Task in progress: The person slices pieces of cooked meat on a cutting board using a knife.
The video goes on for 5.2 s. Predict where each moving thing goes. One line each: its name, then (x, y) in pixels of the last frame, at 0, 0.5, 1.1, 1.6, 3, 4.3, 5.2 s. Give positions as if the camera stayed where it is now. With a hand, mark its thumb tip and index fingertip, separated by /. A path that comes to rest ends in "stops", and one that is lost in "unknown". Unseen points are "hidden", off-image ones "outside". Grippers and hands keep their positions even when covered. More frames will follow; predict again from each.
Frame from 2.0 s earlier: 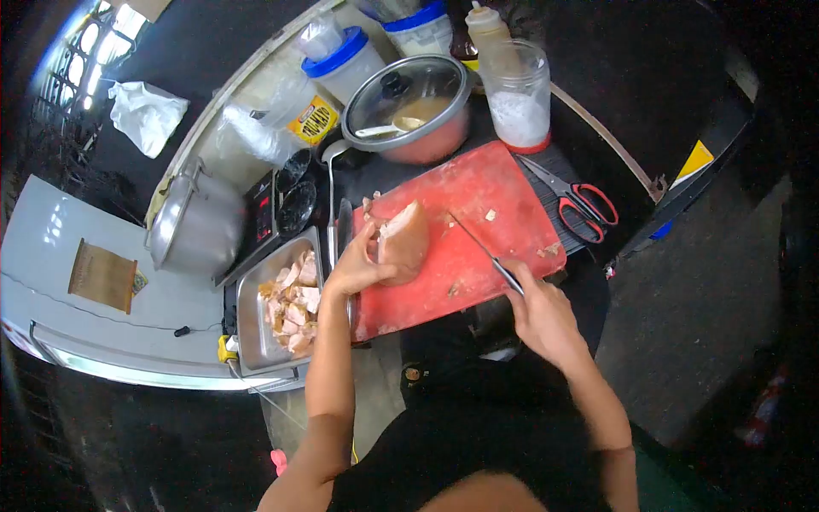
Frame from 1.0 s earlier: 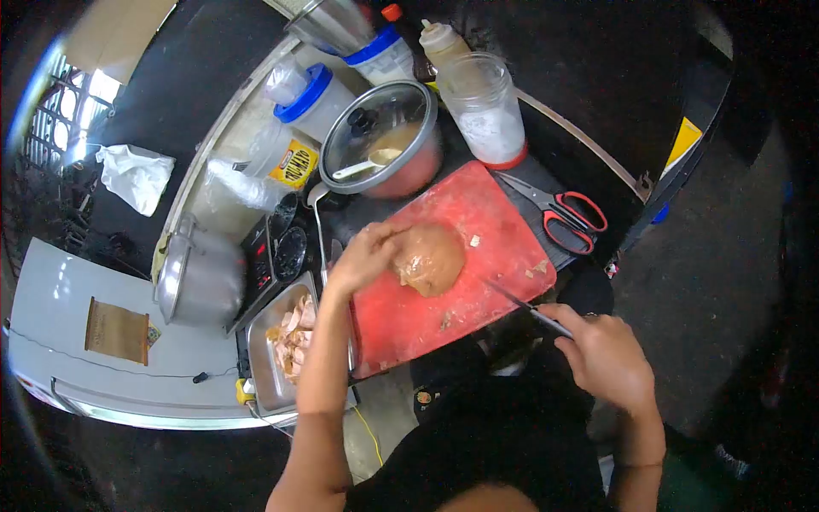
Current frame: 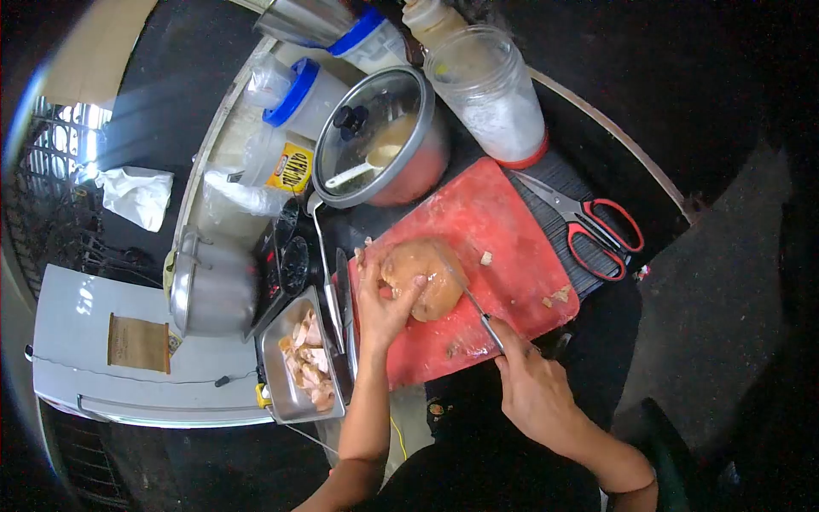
kitchen knife with steel handle: (473, 301) (476, 303) (478, 307) (478, 308) (475, 297) (462, 287) (492, 351)
left hand: (420, 280)/(389, 245) (423, 280)/(392, 252) (430, 291)/(392, 255) (431, 294)/(392, 258) (435, 294)/(392, 258) (436, 295)/(397, 263) (434, 296)/(392, 259)
right hand: (502, 367)/(499, 323) (503, 367)/(502, 325) (505, 375)/(506, 335) (505, 373)/(504, 334) (499, 361)/(500, 326) (489, 333)/(483, 303) (521, 397)/(521, 371)

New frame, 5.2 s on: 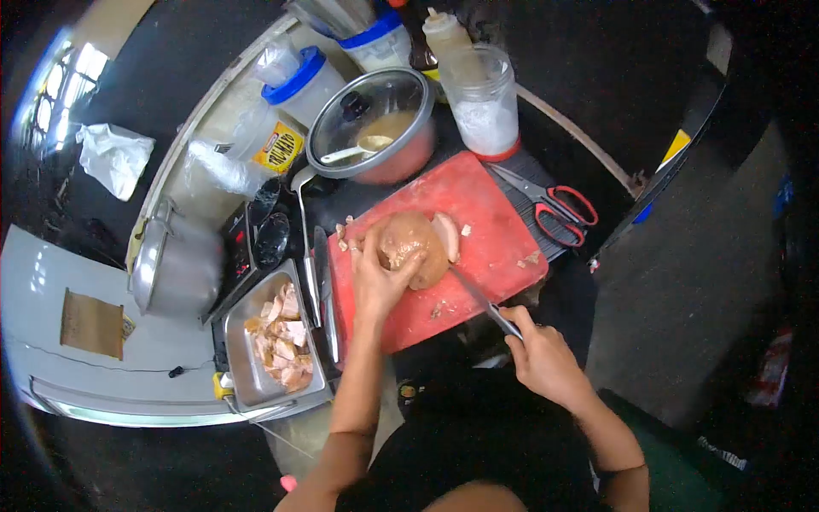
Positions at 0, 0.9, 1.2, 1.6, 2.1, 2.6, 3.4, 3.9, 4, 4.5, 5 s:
kitchen knife with steel handle: (481, 300) hidden hidden hidden hidden hidden hidden hidden (754, 262) (690, 231) (551, 220)
large chunk of cooked meat: (412, 250) (393, 247) stops
thin pale slice of meat: (447, 236) (454, 241) (459, 239) (349, 242) hidden hidden hidden hidden hidden hidden hidden
left hand: (424, 257)/(387, 223) (449, 230)/(445, 219) (451, 236)/(447, 222) (346, 242)/(333, 240) (300, 262)/(302, 250) (350, 222)/(356, 209) (271, 493)/(268, 434) (332, 272)/(324, 253) (367, 265)/(361, 253) (374, 255)/(371, 253) (367, 292)/(370, 279)

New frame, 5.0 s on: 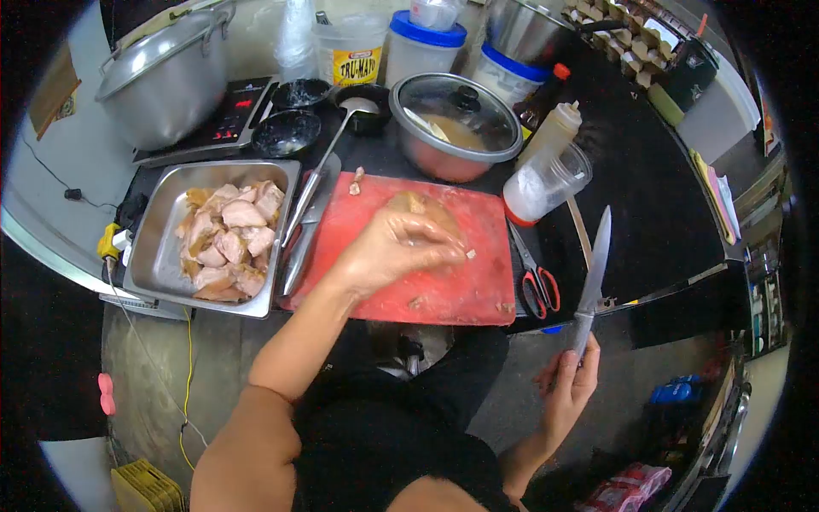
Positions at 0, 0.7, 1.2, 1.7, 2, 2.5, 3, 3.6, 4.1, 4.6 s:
kitchen knife with steel handle: (590, 292) (585, 300) (503, 304) (489, 301) (496, 304) (500, 302) (502, 293) (494, 303) (484, 288) (499, 292)
large chunk of cooked meat: (422, 214) (422, 214) (422, 214) (422, 214) (422, 214) (422, 214) (422, 214) (427, 227) (427, 233) (432, 236)
left hand: (456, 256)/(459, 247) (530, 271)/(539, 257) (475, 240)/(475, 238) (478, 245)/(477, 242) (473, 250)/(473, 251) (462, 256)/(467, 251) outside (406, 217)/(428, 192) (410, 232)/(405, 204) (424, 250)/(440, 207)
right hand: (573, 348)/(579, 327) (567, 353)/(574, 332) (509, 336)/(515, 311) (501, 340)/(504, 315) (510, 347)/(512, 322) (514, 345)/(519, 321) (521, 342)/(530, 320) (509, 348)/(514, 319) (491, 325)/(497, 301) (501, 332)/(512, 305)

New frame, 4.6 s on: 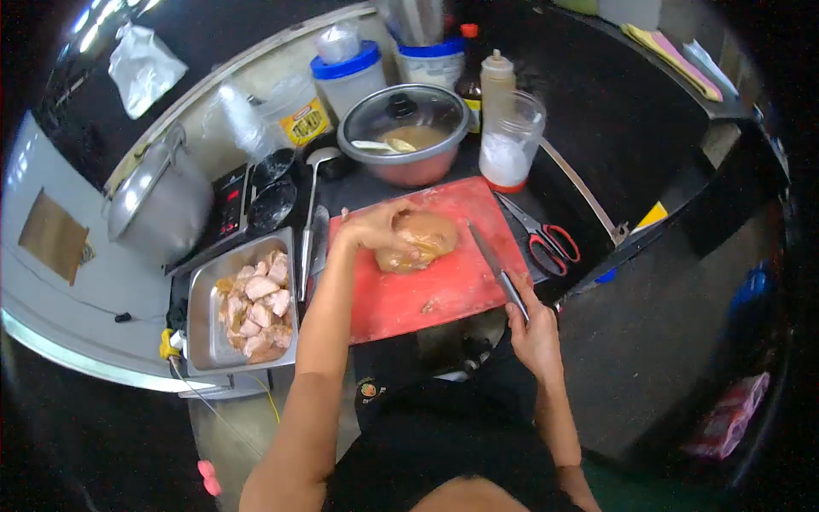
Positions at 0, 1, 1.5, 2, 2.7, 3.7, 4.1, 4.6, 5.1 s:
kitchen knife with steel handle: (495, 268) (493, 260) (501, 256) (499, 247) (460, 233) (491, 251) (480, 246) (523, 259) (527, 263)
large chunk of cooked meat: (418, 242) (407, 214) (425, 222) (418, 218) (427, 218) (414, 211) (415, 214) (434, 220) (459, 225)
left hand: (416, 257)/(420, 212) (406, 195)/(402, 203) (429, 200)/(422, 209) (416, 195)/(415, 204) (426, 201)/(415, 181) (392, 217)/(411, 181) (426, 202)/(384, 175) (424, 239)/(458, 176) (438, 236)/(477, 196)
right hand: (512, 306)/(514, 276) (502, 301)/(508, 272) (508, 298)/(515, 265) (506, 291)/(516, 254) (473, 307)/(481, 255) (523, 296)/(519, 260) (520, 292)/(507, 258) (542, 307)/(542, 274) (536, 310)/(546, 275)

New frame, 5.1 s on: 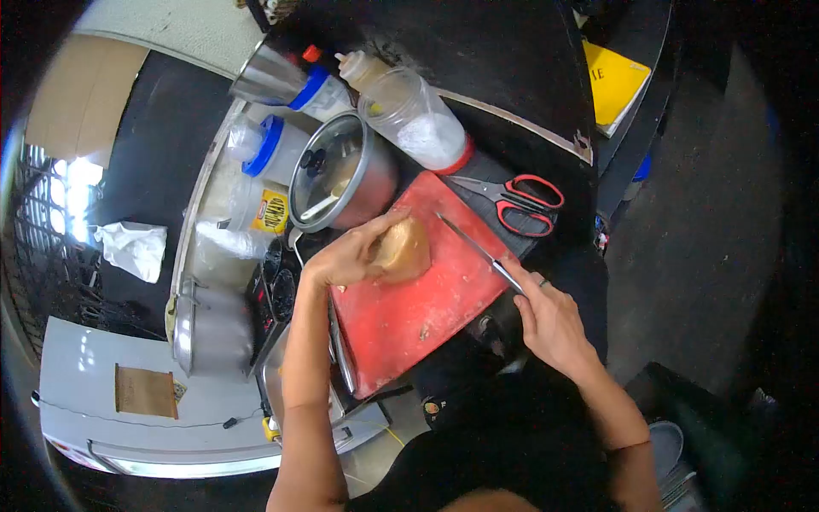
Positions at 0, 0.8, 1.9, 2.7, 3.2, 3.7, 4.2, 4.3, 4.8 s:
kitchen knife with steel handle: (482, 253) (476, 254) (459, 272) (466, 258) (445, 264) (427, 265) (428, 277) (431, 275) (437, 292)
large chunk of cooked meat: (401, 250) (402, 256) (407, 275) (388, 259) (386, 256) (390, 265) (385, 266) (385, 268) (388, 273)
left hand: (385, 273)/(405, 209) (403, 284)/(398, 232) (412, 298)/(401, 253) (392, 230)/(400, 223) (381, 268)/(369, 232) (371, 287)/(368, 269) (372, 277)/(367, 241) (372, 284)/(365, 247) (389, 296)/(365, 254)
right hand: (521, 299)/(510, 255) (515, 302)/(504, 260) (498, 310)/(484, 272) (501, 301)/(490, 260) (480, 308)/(466, 264) (462, 304)/(443, 262) (468, 312)/(446, 276) (469, 309)/(448, 273) (466, 319)/(452, 287)

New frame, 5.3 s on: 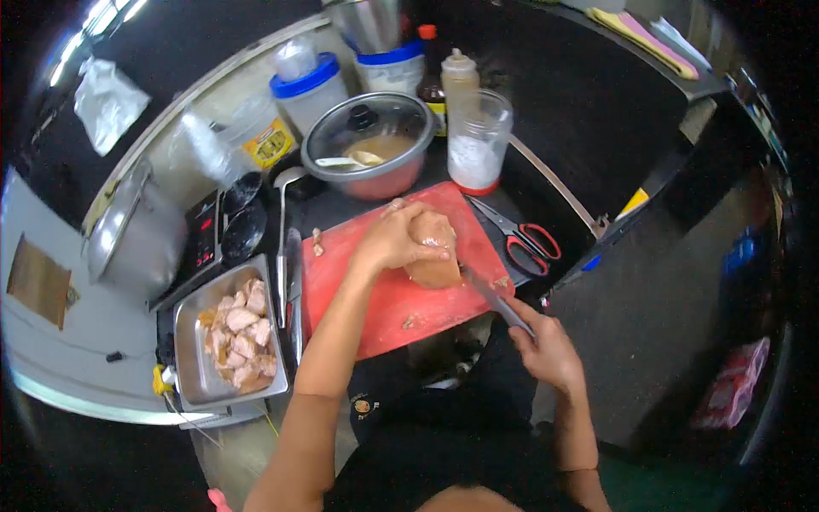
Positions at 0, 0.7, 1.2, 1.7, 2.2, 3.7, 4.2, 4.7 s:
kitchen knife with steel handle: (491, 297) (489, 272) (487, 272) (490, 274) (486, 271) (475, 264) stops
left hand: (442, 261)/(430, 211) (448, 259)/(433, 215) (447, 262)/(436, 220) (449, 263)/(441, 220) (444, 265)/(438, 222) (445, 266)/(434, 224) stops
right hand: (513, 331)/(508, 295) (502, 326)/(511, 285) (503, 328)/(506, 294) (503, 324)/(509, 291) (501, 322)/(504, 292) (493, 314)/(493, 280) (493, 302)/(491, 274) (490, 299)/(486, 274)

